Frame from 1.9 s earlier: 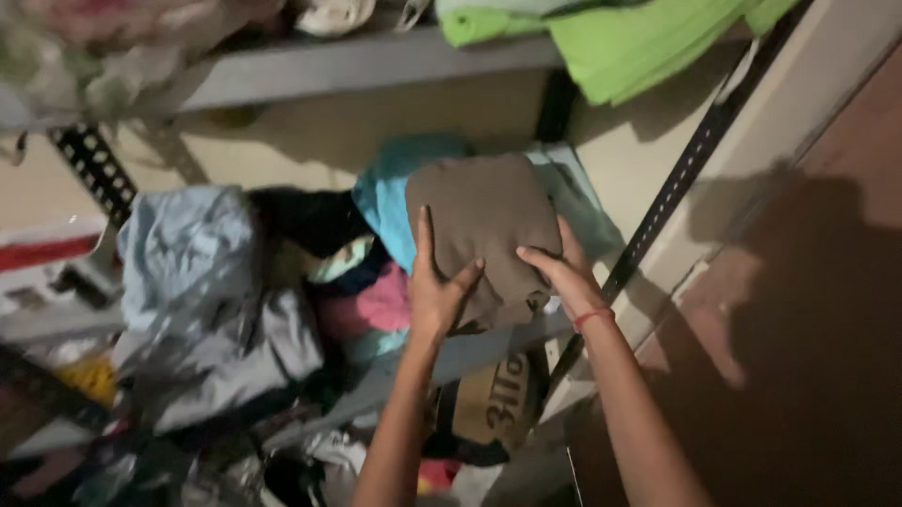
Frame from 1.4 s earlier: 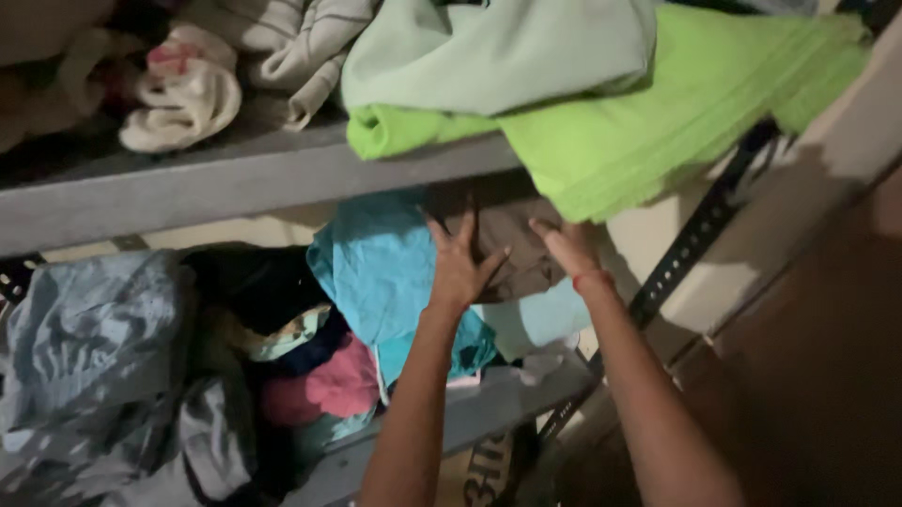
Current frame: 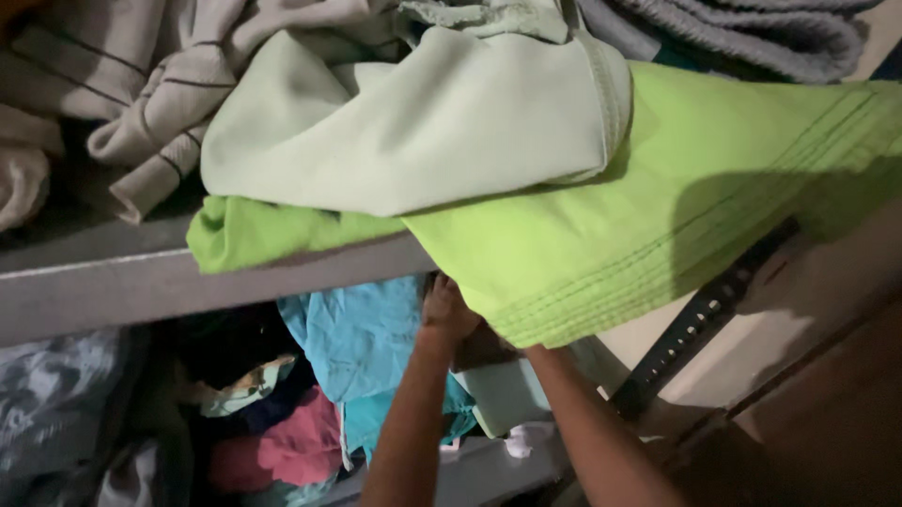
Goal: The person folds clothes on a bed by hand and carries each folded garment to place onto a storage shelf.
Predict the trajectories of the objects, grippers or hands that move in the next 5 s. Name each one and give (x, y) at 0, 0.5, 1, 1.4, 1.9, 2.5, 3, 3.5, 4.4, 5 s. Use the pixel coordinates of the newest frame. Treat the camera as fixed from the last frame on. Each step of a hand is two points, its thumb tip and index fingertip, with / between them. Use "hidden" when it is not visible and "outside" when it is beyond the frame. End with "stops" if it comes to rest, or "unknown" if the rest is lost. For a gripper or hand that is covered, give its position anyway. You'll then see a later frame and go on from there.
folded brown garment: (486, 335) (492, 309) (492, 309) (492, 309) (492, 309) hidden hidden hidden hidden hidden
left hand: (483, 301)/(476, 270) (394, 283)/(379, 258) (391, 311)/(372, 271) (298, 347)/(273, 311) outside unknown
right hand: (502, 288)/(514, 272) (405, 294)/(401, 273) (395, 312)/(392, 278) (310, 340)/(287, 304) outside unknown

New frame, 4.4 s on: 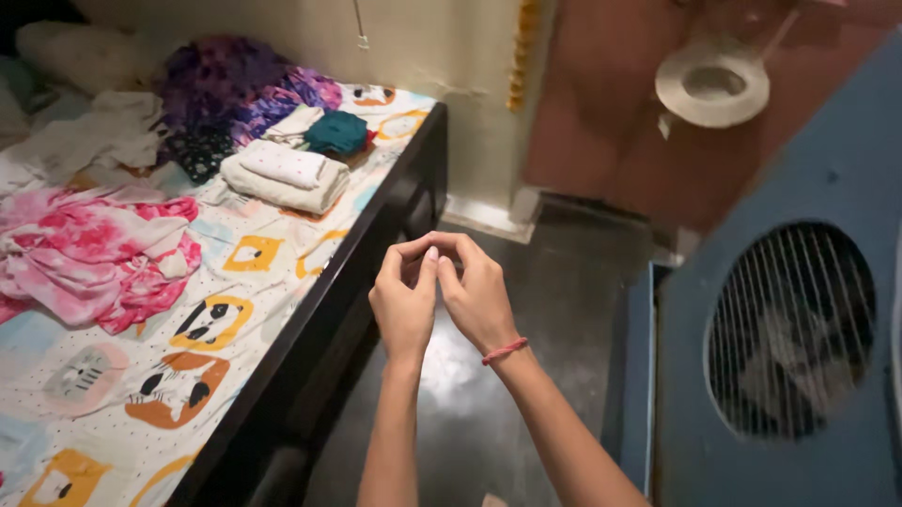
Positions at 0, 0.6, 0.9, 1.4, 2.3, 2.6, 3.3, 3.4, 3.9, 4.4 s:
folded dark teal garment: (337, 134) (337, 134) (337, 134) (337, 134) (350, 157) (351, 161) (349, 170) (349, 168) (349, 146) (346, 105)
left hand: (430, 250)/(426, 245) (402, 131)/(400, 133) (377, 100)/(376, 102) (350, 101)/(350, 103) (384, 157)/(356, 138) (390, 168)/(357, 147) (383, 172)/(350, 158) (385, 170)/(349, 156) (388, 148)/(352, 126) (341, 88)/(322, 94)
right hand: (443, 257)/(431, 241) (411, 139)/(405, 131) (389, 111)/(385, 107) (384, 104)/(379, 107) (370, 156)/(379, 159) (368, 160)/(380, 159) (365, 173)/(380, 170) (362, 168)/(376, 174) (364, 134)/(360, 151) (364, 101)/(360, 112)

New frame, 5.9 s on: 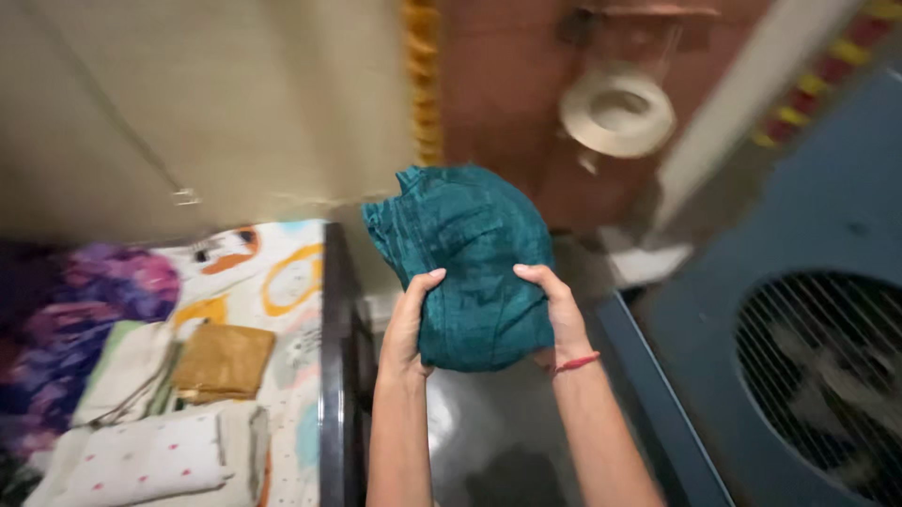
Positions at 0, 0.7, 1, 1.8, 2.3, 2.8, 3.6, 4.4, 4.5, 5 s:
folded dark teal garment: (469, 268) (870, 480) outside hidden hidden hidden hidden hidden hidden hidden
left hand: (438, 273)/(457, 265) (775, 424)/(795, 425) outside unknown
right hand: (521, 265)/(493, 259) outside/(867, 458) outside unknown

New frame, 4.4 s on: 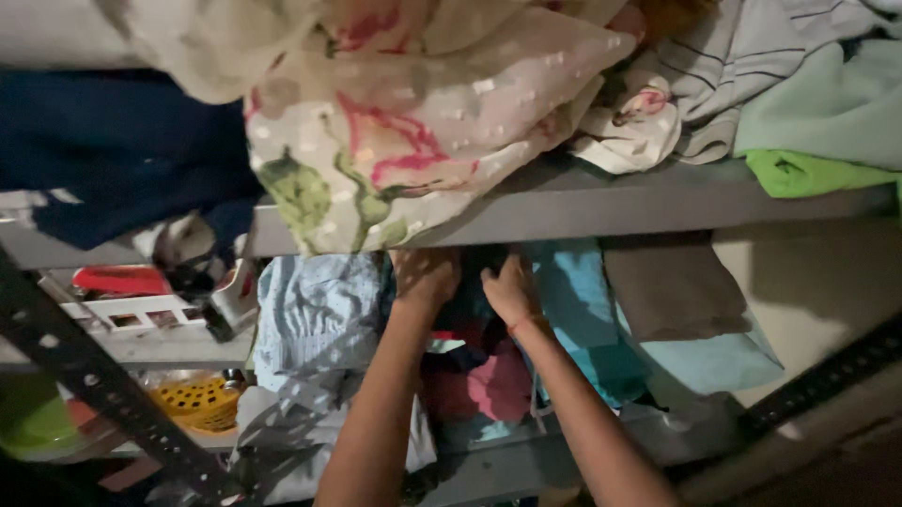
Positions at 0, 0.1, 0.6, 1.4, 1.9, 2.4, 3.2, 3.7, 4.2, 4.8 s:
folded dark teal garment: (465, 277) (456, 280) (427, 311) (400, 272) (414, 313) (414, 313) hidden hidden hidden hidden
left hand: (453, 246)/(446, 224) (445, 245)/(436, 217) (422, 258)/(409, 238) (390, 265)/(373, 245) (402, 353)/(381, 327) outside/(357, 481) unknown
right hand: (488, 267)/(505, 256) (478, 250)/(480, 243) (426, 285)/(428, 277) (404, 265)/(404, 233) (421, 352)/(405, 320) (392, 504)/(365, 466) unknown

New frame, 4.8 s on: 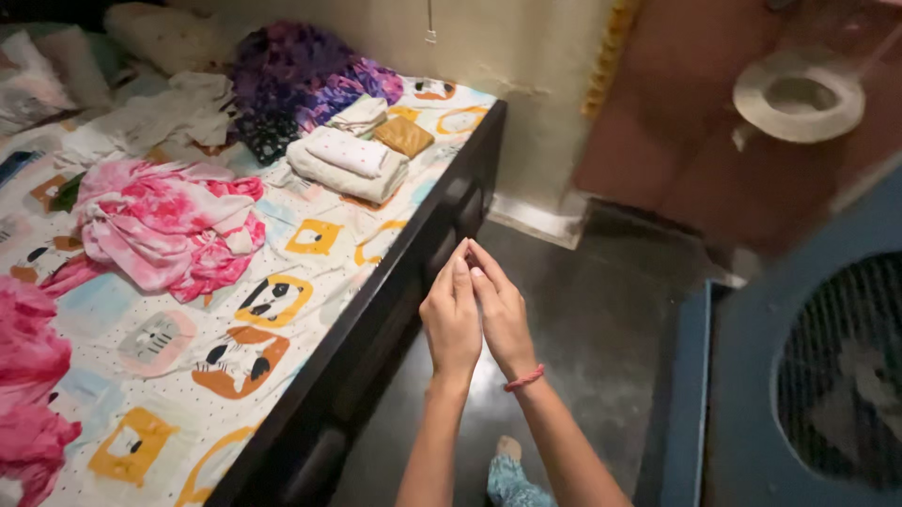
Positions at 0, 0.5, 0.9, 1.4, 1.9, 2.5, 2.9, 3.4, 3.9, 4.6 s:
folded mustard yellow garment: (403, 137) (403, 137) (403, 137) (403, 137) (403, 137) (410, 150) (417, 161) (419, 134) (421, 78) (404, 34)
left hand: (458, 262)/(465, 244) (457, 147)/(454, 139) (439, 94)/(438, 91) (413, 80)/(415, 84) (409, 109)/(397, 112) (413, 156)/(392, 151) (418, 155)/(395, 171) (414, 132)/(413, 144) (411, 73)/(418, 85) (391, 16)/(385, 23)
right hand: (478, 271)/(471, 245) (470, 157)/(460, 145) (449, 103)/(443, 92) (425, 91)/(420, 85) (418, 107)/(415, 104) (419, 145)/(422, 139) (421, 148)/(431, 158) (423, 118)/(422, 132) (427, 61)/(420, 71) (417, 27)/(408, 28)

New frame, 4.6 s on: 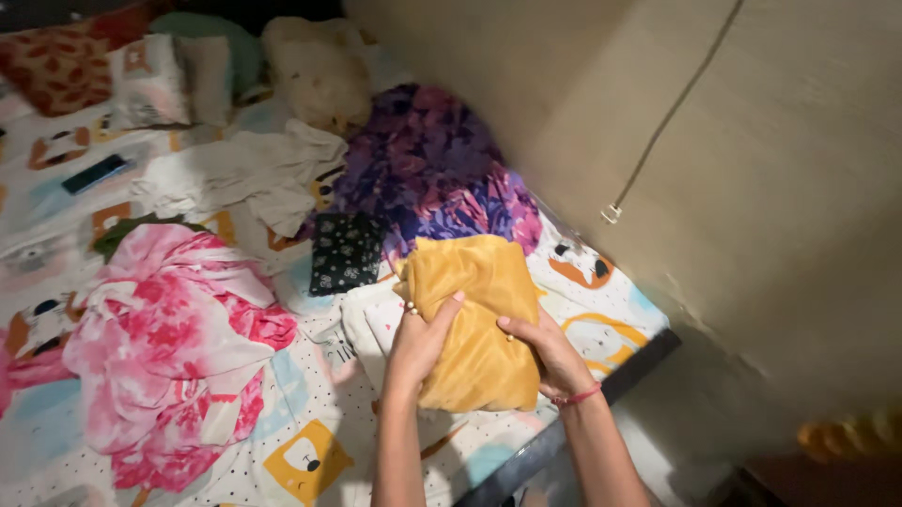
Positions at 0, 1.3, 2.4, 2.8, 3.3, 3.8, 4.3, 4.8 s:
folded mustard yellow garment: (474, 324) outside hidden hidden hidden hidden hidden hidden
left hand: (460, 292)/(456, 275) outside unknown
right hand: (502, 321)/(496, 286) outside unknown

